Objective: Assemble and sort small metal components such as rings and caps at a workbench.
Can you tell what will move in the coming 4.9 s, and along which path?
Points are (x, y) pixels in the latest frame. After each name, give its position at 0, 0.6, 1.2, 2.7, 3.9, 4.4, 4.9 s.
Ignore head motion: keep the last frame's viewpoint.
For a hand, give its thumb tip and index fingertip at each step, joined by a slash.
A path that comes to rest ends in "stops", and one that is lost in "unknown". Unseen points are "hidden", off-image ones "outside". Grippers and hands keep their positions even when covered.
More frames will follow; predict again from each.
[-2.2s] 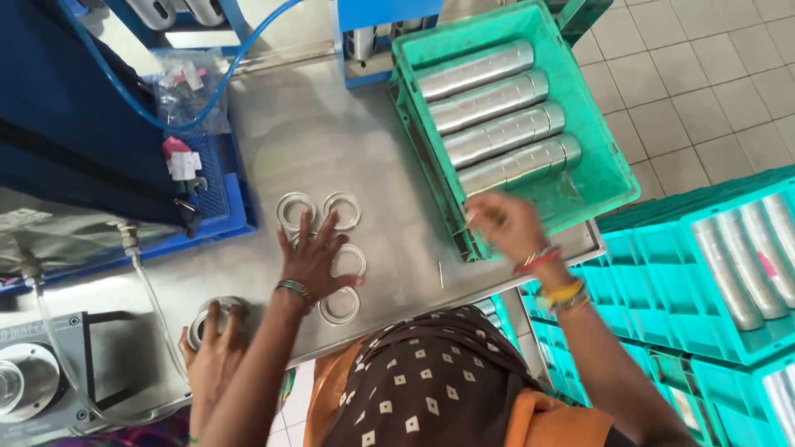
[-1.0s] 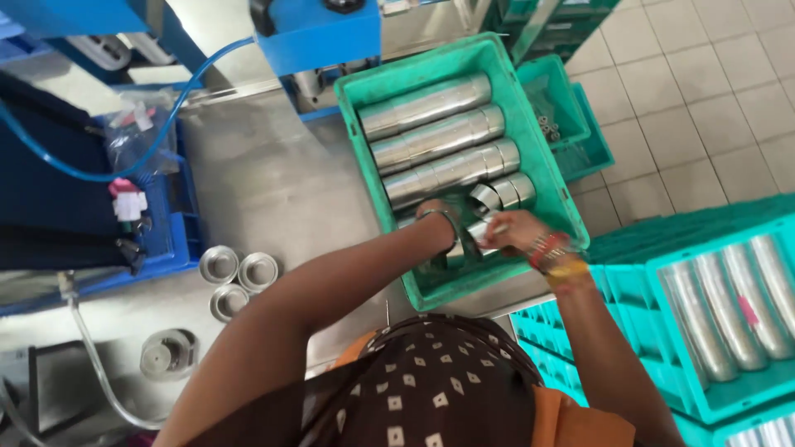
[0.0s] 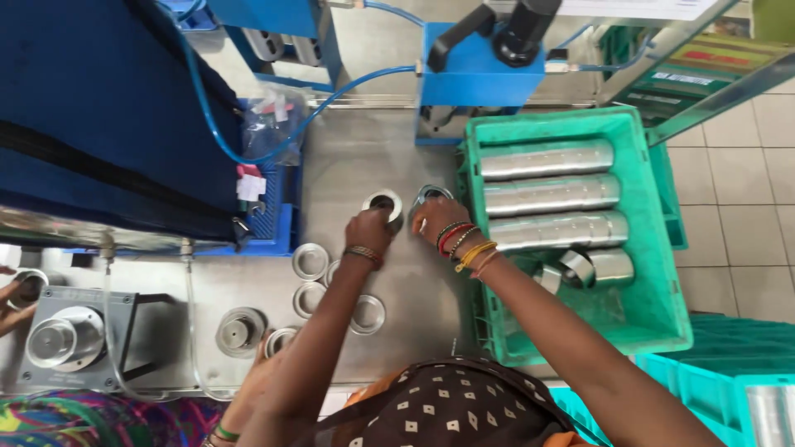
threaded steel ring: (384, 206) (384, 147) stops
threaded steel ring: (432, 200) (417, 154) stops
threaded steel ring: (447, 239) (384, 206) (381, 177) stops
threaded steel ring: (420, 220) (425, 202) (417, 187) stops
threaded steel ring: hidden hidden (557, 241) (388, 210) stops
threaded steel ring: hidden hidden (602, 235) (429, 220) stops
threaded steel ring: hidden hidden hidden hidden hidden (340, 213) (353, 192)
threaded steel ring: hidden hidden hidden hidden (572, 259) (433, 278) (432, 254)
threaded steel ring: hidden hidden hidden (622, 282) (622, 282) (622, 282) (582, 287)
left hand: (391, 228)/(386, 221) (383, 230)/(389, 213) (557, 267)/(538, 240) (376, 218)/(370, 198) (518, 272)/(514, 270) (347, 211)/(340, 213) (358, 218)/(362, 201)
right hand: (424, 229)/(413, 232) (413, 217)/(402, 200) (574, 244)/(603, 217) (465, 238)/(449, 215) (583, 258)/(586, 238) (440, 265)/(431, 250) (507, 216)/(517, 212)

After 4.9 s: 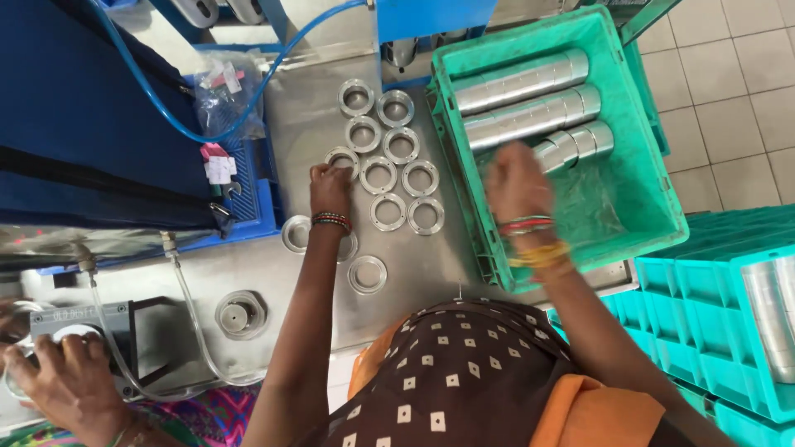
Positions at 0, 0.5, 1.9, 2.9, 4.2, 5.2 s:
threaded steel ring: (554, 215) (552, 229) (405, 258) (387, 245) (388, 246) (332, 280)
threaded steel ring: hidden hidden (323, 131) (309, 140) stops
left hand: (348, 187)/(349, 171) (526, 197)/(566, 171) (332, 147)/(335, 119) (395, 274)/(393, 257) (370, 282)/(378, 262) (323, 276)/(314, 257)
right hand: (492, 167)/(501, 161) (541, 227)/(543, 218) (445, 270)/(436, 259) (411, 254)/(410, 252) (401, 226)/(398, 224) (385, 216)/(380, 215)

